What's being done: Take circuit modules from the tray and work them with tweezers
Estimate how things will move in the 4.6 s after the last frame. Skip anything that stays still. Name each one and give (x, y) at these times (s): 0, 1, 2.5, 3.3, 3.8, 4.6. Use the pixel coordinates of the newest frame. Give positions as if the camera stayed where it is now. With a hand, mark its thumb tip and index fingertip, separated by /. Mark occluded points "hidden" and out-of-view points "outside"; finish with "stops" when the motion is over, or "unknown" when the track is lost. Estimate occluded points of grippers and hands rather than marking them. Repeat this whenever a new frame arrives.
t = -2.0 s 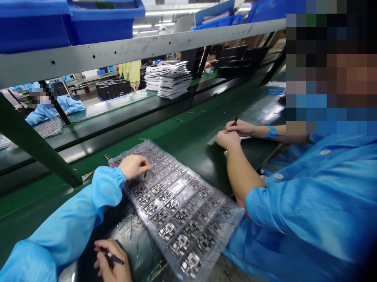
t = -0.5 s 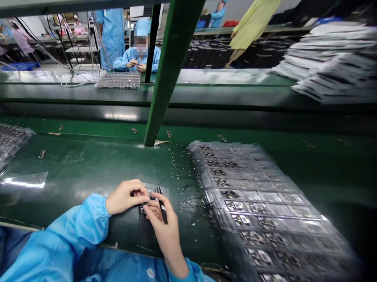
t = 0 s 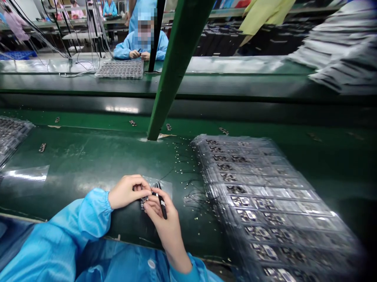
right hand: (145, 202)/(150, 191) (147, 199)/(153, 193) (149, 199)/(154, 190) (149, 197)/(154, 191) (149, 197)/(154, 191) (153, 195)/(159, 194)

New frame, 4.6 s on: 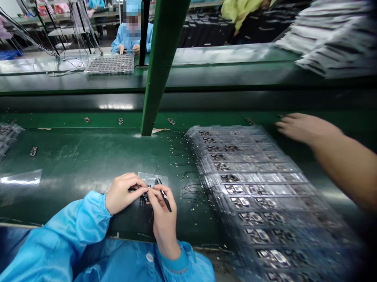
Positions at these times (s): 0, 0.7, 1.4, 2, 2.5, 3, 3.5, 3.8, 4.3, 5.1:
black tweezers: (165, 198) (166, 199) (183, 202) (177, 192) (179, 192) (177, 200) (178, 200) (178, 200) (174, 201) (175, 199)
small circuit module with wire: (145, 195) (146, 194) (147, 196) (151, 196) (151, 196) (149, 201) (150, 201) (150, 202) (141, 208) (145, 200)
left hand: (146, 188)/(146, 190) (145, 188)/(145, 189) (145, 188)/(143, 193) (150, 191)/(146, 195) (150, 190)/(146, 194) (150, 196)/(148, 198) (150, 195)/(148, 198) (150, 196)/(148, 198) (152, 201)/(150, 199) (153, 193)/(147, 194)
right hand: (149, 191)/(155, 190) (150, 192)/(155, 190) (179, 195)/(170, 191) (162, 186)/(166, 191) (166, 185)/(169, 191) (165, 194)/(168, 200) (163, 194)/(167, 199) (164, 193)/(167, 199) (162, 197)/(166, 202) (168, 192)/(161, 186)

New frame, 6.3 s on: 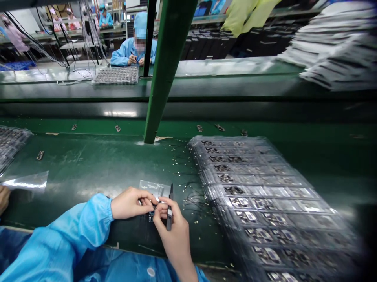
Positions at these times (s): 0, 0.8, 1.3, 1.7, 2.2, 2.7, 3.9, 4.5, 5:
black tweezers: (170, 210) (176, 216) (180, 220) (180, 219) (191, 224) (187, 222) stops
small circuit module with wire: (153, 211) (220, 149) (240, 132) (235, 133) (224, 141) stops
small circuit module with wire: hidden hidden hidden hidden hidden (301, 206) (301, 206) (302, 206) (345, 206)
left hand: (152, 209)/(157, 206) (231, 145)/(218, 146) (243, 129)/(241, 132) (229, 135)/(233, 134) (261, 160)/(258, 162) (240, 188)/(241, 192) (275, 193)/(276, 198) (282, 196)/(278, 197) (317, 195)/(302, 193)

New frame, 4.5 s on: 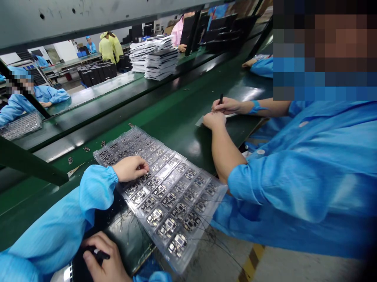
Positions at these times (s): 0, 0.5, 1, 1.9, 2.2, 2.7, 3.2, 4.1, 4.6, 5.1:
black tweezers: (98, 253) (99, 253) (100, 252) (89, 250) (86, 253) (79, 257) (75, 262) (76, 262) (79, 260) (81, 256)
small circuit module with wire: (145, 175) (146, 167) (143, 169) outside (54, 279) (46, 279) outside (46, 281) outside (49, 277)
left hand: (145, 171)/(147, 172) (148, 163)/(146, 165) (147, 166)/(143, 168) (57, 244)/(59, 248) (67, 260)/(72, 259) (60, 259)/(63, 261) (60, 263)/(63, 266) stops
right hand: (89, 251)/(82, 248) (89, 251)/(82, 247) (91, 248)/(81, 245) (66, 271)/(84, 249) (65, 271)/(83, 252) (60, 270)/(74, 257) (55, 269)/(67, 261) (59, 265)/(69, 255) (58, 273)/(70, 258) (62, 268)/(72, 258)

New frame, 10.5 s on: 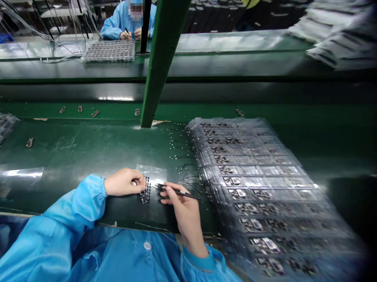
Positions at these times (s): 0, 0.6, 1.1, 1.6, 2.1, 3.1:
right hand: (167, 186)/(164, 185) (160, 180)/(164, 186) (167, 183)/(170, 189) (161, 187)/(164, 193) stops

